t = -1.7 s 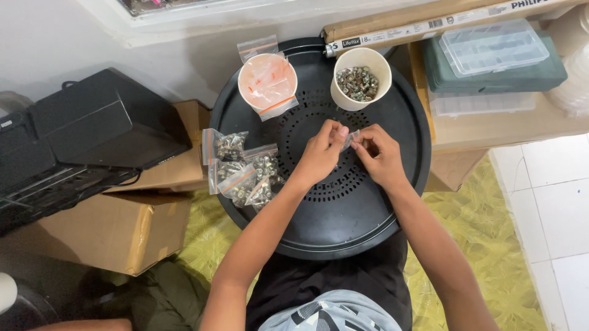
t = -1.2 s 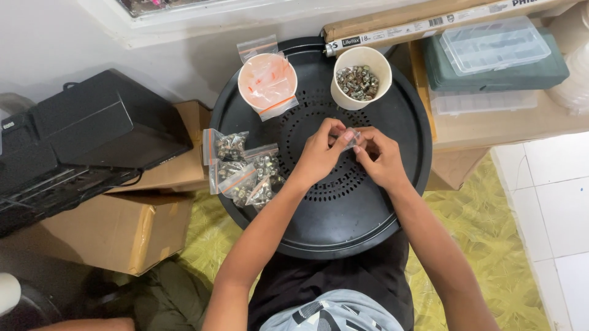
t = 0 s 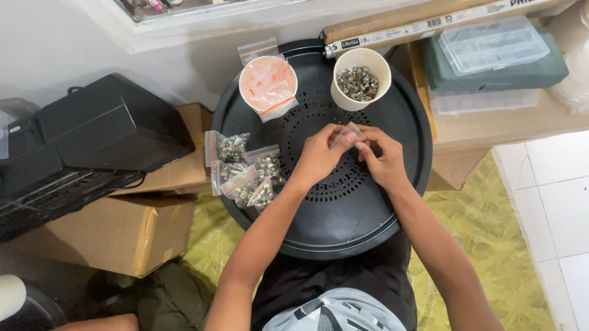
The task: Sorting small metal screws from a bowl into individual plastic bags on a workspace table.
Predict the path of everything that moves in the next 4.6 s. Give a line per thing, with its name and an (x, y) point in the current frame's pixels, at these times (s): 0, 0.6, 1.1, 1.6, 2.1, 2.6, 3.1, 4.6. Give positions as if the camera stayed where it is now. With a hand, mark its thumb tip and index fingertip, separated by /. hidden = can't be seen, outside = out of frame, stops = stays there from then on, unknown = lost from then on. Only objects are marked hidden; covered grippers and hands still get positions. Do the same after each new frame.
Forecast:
right hand: (357, 140)/(358, 141) (366, 137)/(359, 130) (356, 148)/(350, 136) (375, 81)/(371, 73) (364, 86)/(368, 86) (351, 85)/(352, 75) (356, 85)/(350, 77) (356, 83)/(352, 75)

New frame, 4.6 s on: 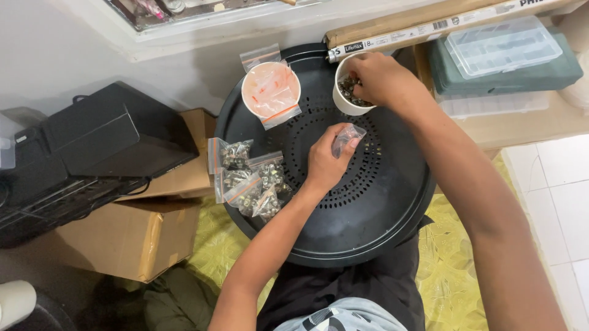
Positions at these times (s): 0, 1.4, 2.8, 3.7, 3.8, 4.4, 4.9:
right hand: (361, 87)/(356, 79) (389, 123)/(391, 114) (390, 126)/(388, 109) (388, 118)/(388, 107) (389, 118)/(390, 106) (385, 73)/(385, 60) (341, 95)/(339, 84)

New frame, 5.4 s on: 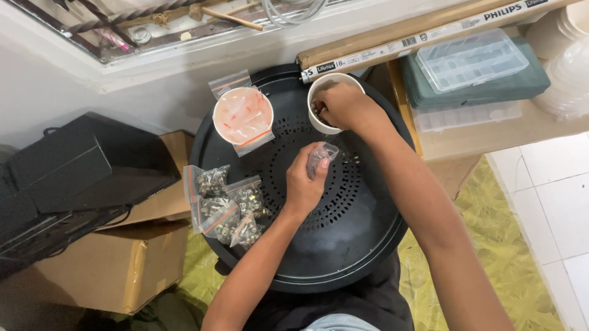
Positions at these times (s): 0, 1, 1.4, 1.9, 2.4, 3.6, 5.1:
right hand: (321, 114)/(321, 110) (324, 113)/(323, 111) (326, 111)/(326, 109) (328, 109)/(332, 109) (327, 103)/(330, 99) (366, 139)/(367, 129) (333, 168)/(334, 160)

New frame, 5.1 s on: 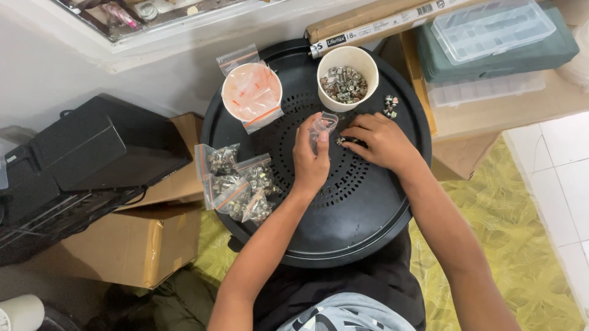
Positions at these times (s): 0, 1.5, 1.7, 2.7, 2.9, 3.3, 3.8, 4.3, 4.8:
right hand: (343, 143)/(344, 135) (384, 109)/(395, 103) (385, 108)/(394, 104) (389, 99)/(390, 101) (367, 109)/(370, 111) (353, 125)/(356, 118) (354, 123)/(364, 124) (351, 129)/(348, 125) (366, 114)/(369, 110)

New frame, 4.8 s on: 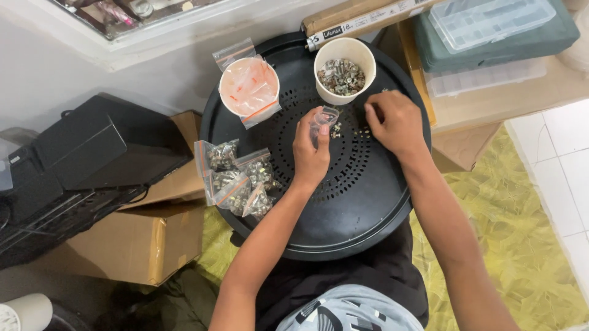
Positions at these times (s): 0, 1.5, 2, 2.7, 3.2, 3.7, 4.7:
handful of small metal screws: hidden (384, 97) (356, 129) (338, 131) stops
right hand: (364, 106)/(367, 101) (374, 99)/(384, 93) (349, 132)/(350, 122) (347, 137)/(350, 131) (345, 133)/(344, 126) (378, 102)/(373, 99) (386, 103)/(394, 98)

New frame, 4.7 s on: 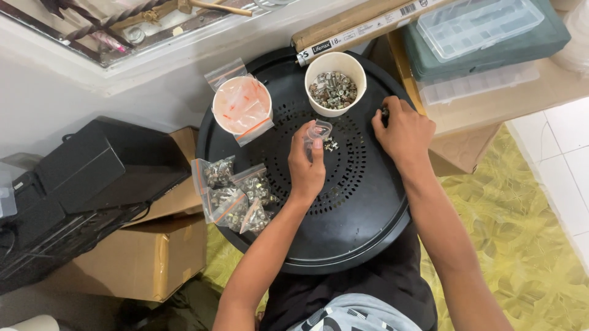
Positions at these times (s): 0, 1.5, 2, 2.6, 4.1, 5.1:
right hand: (380, 113)/(388, 107) (351, 130)/(347, 128) (345, 149)/(336, 129) (349, 139)/(335, 135) (349, 138)/(336, 135) (381, 110)/(394, 107)

